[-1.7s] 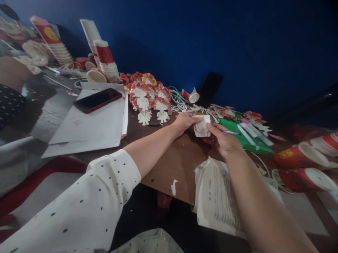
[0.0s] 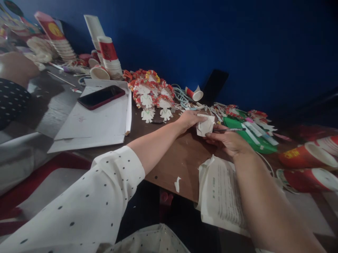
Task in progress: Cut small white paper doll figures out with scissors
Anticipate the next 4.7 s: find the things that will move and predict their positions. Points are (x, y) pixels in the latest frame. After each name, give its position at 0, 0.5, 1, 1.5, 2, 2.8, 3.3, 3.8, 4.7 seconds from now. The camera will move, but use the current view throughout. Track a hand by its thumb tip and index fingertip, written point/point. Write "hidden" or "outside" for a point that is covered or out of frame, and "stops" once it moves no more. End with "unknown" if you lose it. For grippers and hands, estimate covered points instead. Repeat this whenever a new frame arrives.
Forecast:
pen: (230, 130) (230, 130) (230, 131) (237, 127) (236, 130) (230, 129) stops
right hand: (205, 135)/(208, 127) (204, 135)/(208, 127) (203, 136)/(206, 127) (217, 118)/(220, 119) (219, 119)/(220, 119) (216, 120)/(216, 121) (215, 121)/(216, 122) stops

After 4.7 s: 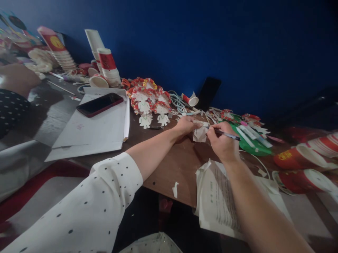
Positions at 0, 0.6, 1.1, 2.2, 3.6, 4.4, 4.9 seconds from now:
small white paper piece: (200, 131) (200, 130) (201, 131) (205, 129) (201, 125) stops
pen: (223, 133) (238, 134) (224, 133) (229, 131) (241, 129) (237, 130) (236, 130)
right hand: (210, 127)/(211, 128) (224, 121)/(221, 120) (206, 127)/(210, 122) (211, 126)/(218, 123) (226, 118)/(220, 119) (221, 121)/(215, 121) (220, 122)/(215, 121)

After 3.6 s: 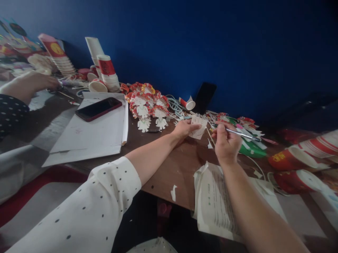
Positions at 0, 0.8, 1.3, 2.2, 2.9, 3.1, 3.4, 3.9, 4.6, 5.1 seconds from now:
pen: (235, 132) (232, 133) (231, 133) (231, 133) (230, 133) (230, 134) (231, 134) (227, 136) stops
left hand: (202, 126)/(201, 124) (203, 126)/(203, 124) (203, 127)/(202, 124) (202, 126)/(201, 124) (203, 126)/(202, 124) (203, 126)/(202, 124) (203, 126)/(202, 124) (203, 126)/(202, 123) (206, 129)/(203, 127) (209, 129)/(204, 128)
right hand: (221, 122)/(215, 122) (216, 125)/(211, 125) (216, 125)/(211, 125) (215, 126)/(211, 125) (215, 126)/(210, 125) (215, 126)/(210, 125) (215, 126)/(210, 126) (215, 125)/(215, 121) (207, 128)/(211, 123) (207, 128)/(211, 124)

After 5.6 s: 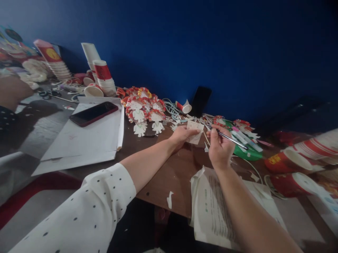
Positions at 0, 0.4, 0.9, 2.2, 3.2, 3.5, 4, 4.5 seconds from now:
pen: (228, 138) (227, 138) (225, 138) (227, 138) (226, 137) (226, 138) (229, 137) (220, 140)
right hand: (213, 129)/(212, 126) (210, 131)/(207, 129) (208, 131)/(206, 130) (211, 131)/(207, 129) (209, 131)/(206, 130) (209, 131)/(206, 131) (212, 129)/(209, 128) (203, 132)/(207, 128)

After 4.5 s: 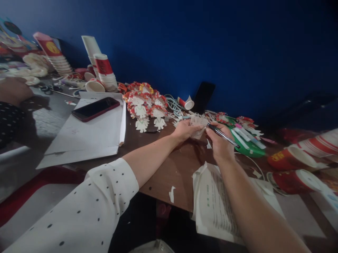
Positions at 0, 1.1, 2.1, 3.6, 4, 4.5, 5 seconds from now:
pen: (222, 136) (222, 137) (220, 137) (228, 133) (227, 134) (221, 136) (232, 136)
right hand: (206, 128)/(210, 124) (205, 129)/(210, 125) (205, 129)/(209, 125) (210, 127)/(209, 126) (209, 127)/(209, 127) (206, 129)/(204, 128) (214, 127)/(214, 125)

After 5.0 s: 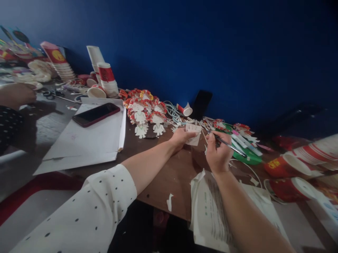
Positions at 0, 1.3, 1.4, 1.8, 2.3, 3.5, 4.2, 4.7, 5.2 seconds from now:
pen: (228, 144) (221, 142) (220, 142) (218, 141) (222, 143) (214, 144) (217, 145) stops
right hand: (211, 135)/(211, 132) (205, 136)/(204, 135) (205, 136)/(204, 135) (203, 136)/(203, 135) (213, 134)/(211, 130) (202, 136)/(206, 134) (206, 135)/(209, 134) stops

